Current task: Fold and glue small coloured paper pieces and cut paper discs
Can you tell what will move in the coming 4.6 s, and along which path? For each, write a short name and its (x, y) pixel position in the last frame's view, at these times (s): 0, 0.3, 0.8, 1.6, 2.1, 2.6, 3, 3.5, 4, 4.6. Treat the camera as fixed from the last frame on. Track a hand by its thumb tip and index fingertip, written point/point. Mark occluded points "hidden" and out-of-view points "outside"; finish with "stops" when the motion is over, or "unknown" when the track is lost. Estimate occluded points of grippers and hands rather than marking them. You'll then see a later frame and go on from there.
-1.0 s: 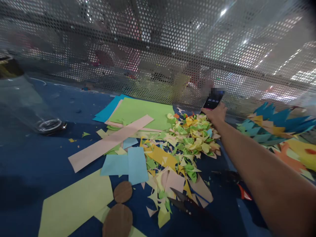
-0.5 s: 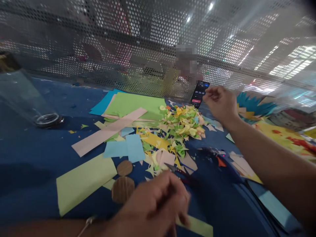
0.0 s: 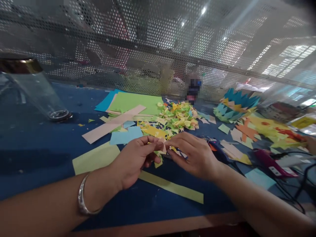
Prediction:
small yellow paper piece: (165, 145) (164, 147) (169, 145) (168, 146) (167, 147) (169, 146) (168, 147) (172, 149) (170, 152) (167, 154)
left hand: (165, 141)/(162, 147) (165, 142)/(161, 146) (172, 146)/(169, 142) (169, 152)/(172, 143) (168, 152)/(171, 139) (175, 151)/(171, 155) (172, 150)/(171, 157) (175, 152)/(175, 162) (149, 143)/(148, 146) (157, 157)/(161, 159)
right hand: (171, 151)/(164, 147) (168, 151)/(163, 148) (172, 148)/(172, 150) (171, 148)/(174, 151) (171, 148)/(172, 152) (171, 147)/(171, 148) (171, 148)/(172, 149) (174, 151)/(175, 152) (169, 164)/(169, 167) (174, 153)/(174, 157)

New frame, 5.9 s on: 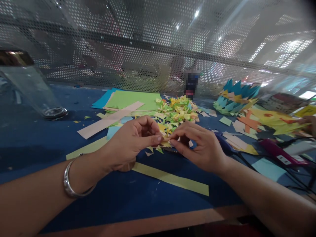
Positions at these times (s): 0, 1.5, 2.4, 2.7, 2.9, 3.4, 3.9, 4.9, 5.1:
small yellow paper piece: (166, 139) (166, 141) (167, 136) (166, 133) (166, 136) (168, 135) (161, 134) (157, 133) (163, 132)
blue hot glue gun: (223, 142) (223, 142) (223, 142) (223, 142) (223, 142) (223, 142) (223, 142) (246, 131) (244, 135)
left hand: (167, 138)/(159, 134) (169, 143)/(160, 135) (176, 136)/(158, 130) (170, 134)/(157, 130) (167, 136)/(157, 133) (168, 139)/(166, 137) (163, 134)/(157, 132) (161, 134)/(154, 132) (162, 138)/(157, 135)
right hand: (173, 142)/(171, 141) (170, 142)/(171, 143) (172, 138)/(173, 140) (170, 139)/(169, 139) (171, 137)/(171, 142) (174, 133)/(175, 143) (174, 137)/(175, 141) (245, 138)/(240, 147) (248, 140)/(242, 149)

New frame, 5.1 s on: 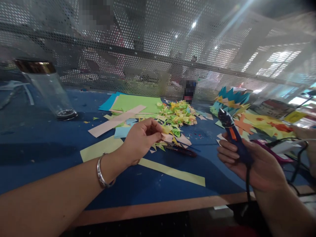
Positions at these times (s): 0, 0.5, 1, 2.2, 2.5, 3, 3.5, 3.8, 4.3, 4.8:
small yellow paper piece: (166, 130) (169, 136) (170, 140) (170, 140) (170, 139) (169, 134) (167, 134) (165, 135) (165, 132) (166, 132)
blue hot glue gun: (233, 133) (215, 146) (208, 152) (211, 154) (213, 154) (214, 134) (213, 139) stops
left hand: (166, 135)/(161, 133) (168, 138)/(164, 136) (170, 142)/(167, 140) (170, 141)/(167, 138) (172, 140)/(168, 138) (172, 137)/(163, 130) (170, 138)/(163, 133) (171, 139)/(162, 133) (168, 134)/(166, 133) (167, 133)/(165, 133)
right hand: (237, 137)/(232, 145) (205, 153)/(209, 168) (196, 160)/(196, 168) (199, 162)/(197, 167) (201, 162)/(201, 169) (206, 138)/(214, 147) (198, 135)/(204, 138) (169, 139)/(171, 139) (168, 133)/(169, 138) (170, 133)/(170, 139)

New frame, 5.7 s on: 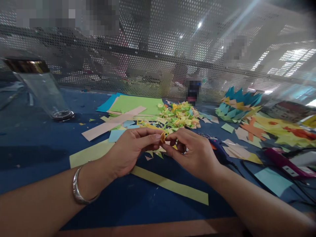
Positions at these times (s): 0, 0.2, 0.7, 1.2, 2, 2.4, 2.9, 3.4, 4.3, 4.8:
small yellow paper piece: (163, 138) (165, 137) (165, 136) (164, 137) (159, 138) (159, 136) (162, 139) (160, 140) (161, 144) (162, 148)
blue hot glue gun: (219, 148) (219, 148) (219, 148) (219, 148) (219, 148) (215, 145) (212, 143) (227, 144) (222, 148) (206, 156)
left hand: (164, 137)/(165, 135) (166, 137)/(165, 135) (166, 141)/(162, 137) (163, 138)/(160, 139) (158, 142)/(156, 135) (157, 137)/(152, 134) (160, 139)/(161, 138) (160, 142)/(157, 135) (159, 143)/(158, 144) (157, 147)/(157, 148)
right hand: (166, 145)/(167, 144) (167, 145)/(168, 143) (167, 145)/(170, 143) (166, 145)/(168, 144) (166, 144)/(167, 145) (172, 141)/(174, 145) (215, 150)/(222, 148) (235, 153)/(232, 153) (221, 159)/(220, 167) (195, 168)/(209, 185)

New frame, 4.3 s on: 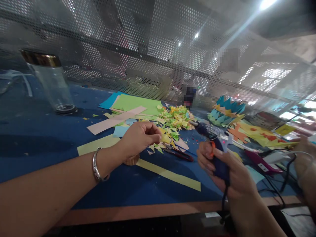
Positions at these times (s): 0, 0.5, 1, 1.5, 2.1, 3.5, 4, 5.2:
small yellow paper piece: (164, 138) (165, 142) (166, 144) (165, 144) (168, 141) (166, 141) (166, 141) (158, 159)
blue hot glue gun: (213, 141) (201, 149) (200, 150) (200, 150) hidden (204, 141) stops
left hand: (163, 138)/(162, 138) (161, 141)/(160, 142) (161, 142)/(161, 144) (162, 143)/(161, 146) (165, 139)/(163, 141) (169, 143)/(163, 145) (169, 146)/(162, 148) (148, 152)/(141, 153)
right hand: (212, 149)/(211, 156) (191, 159)/(202, 174) (190, 159)/(197, 173) (192, 159)/(199, 172) unknown

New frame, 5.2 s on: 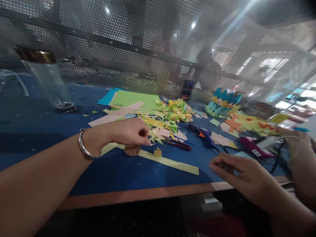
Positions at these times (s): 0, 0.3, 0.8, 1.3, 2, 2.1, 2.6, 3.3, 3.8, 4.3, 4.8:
dark red-handled snips: (178, 144) (178, 144) (176, 141) (174, 140) (176, 112) (174, 110) (169, 106) (166, 113) stops
pale green paper rectangle: (108, 148) (108, 148) (108, 148) (101, 144) (143, 118) (142, 121) (141, 127) (143, 128) (144, 129) (145, 129) (145, 132)
left hand: (149, 143)/(142, 144) (139, 131)/(134, 132) (123, 135)/(117, 130) (113, 136)/(107, 131) (149, 113)/(148, 109) (150, 117)/(150, 115) (151, 119)/(150, 123) (152, 121)/(149, 125) (152, 122)/(149, 126) (153, 121)/(149, 126) (154, 119)/(151, 132)
right hand: (208, 167)/(212, 175) (180, 154)/(183, 159) (164, 141)/(168, 144) (177, 143)/(178, 142) (173, 118)/(177, 120) (171, 115)/(174, 118) (171, 112)/(169, 120) (165, 124)/(165, 128) (164, 126)/(166, 131) stops

